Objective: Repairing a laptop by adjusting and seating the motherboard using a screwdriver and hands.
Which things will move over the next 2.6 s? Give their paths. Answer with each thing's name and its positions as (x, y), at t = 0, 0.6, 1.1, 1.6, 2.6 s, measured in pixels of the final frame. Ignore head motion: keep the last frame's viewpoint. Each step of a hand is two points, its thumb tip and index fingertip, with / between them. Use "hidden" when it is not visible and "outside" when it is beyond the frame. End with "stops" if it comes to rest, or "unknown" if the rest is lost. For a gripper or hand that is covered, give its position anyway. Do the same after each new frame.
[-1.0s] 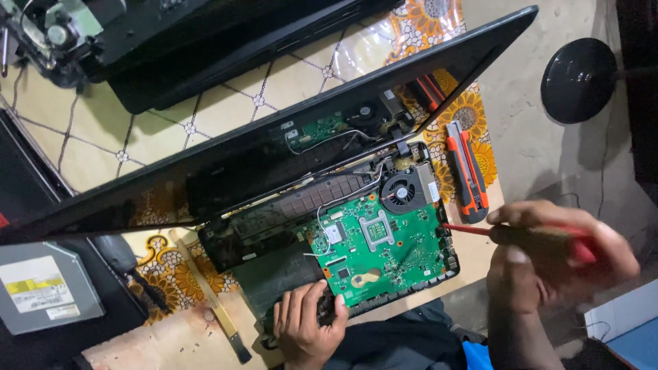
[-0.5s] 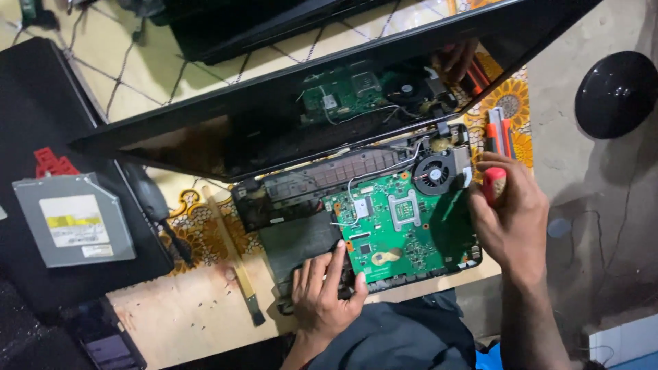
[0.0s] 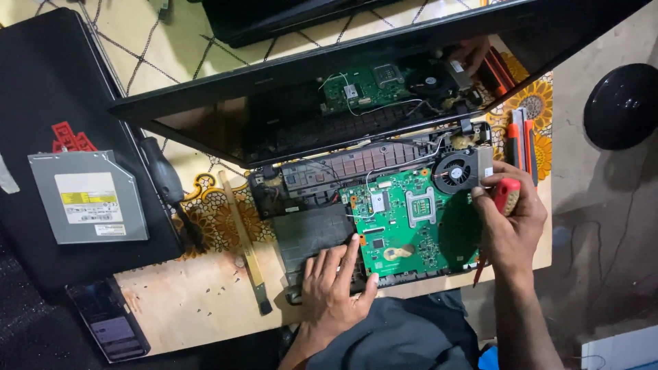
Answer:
red-handled screwdriver: (497, 216) (504, 216) (505, 218) (506, 217) (513, 220)
left hand: (375, 273)/(357, 236) (356, 279)/(359, 245) (356, 276)/(358, 249) (350, 276)/(358, 248) (319, 306)/(326, 284)
right hand: (476, 189)/(484, 180) (484, 188)/(497, 179) (484, 189)/(496, 180) (483, 187)/(495, 180) (492, 189)/(501, 189)

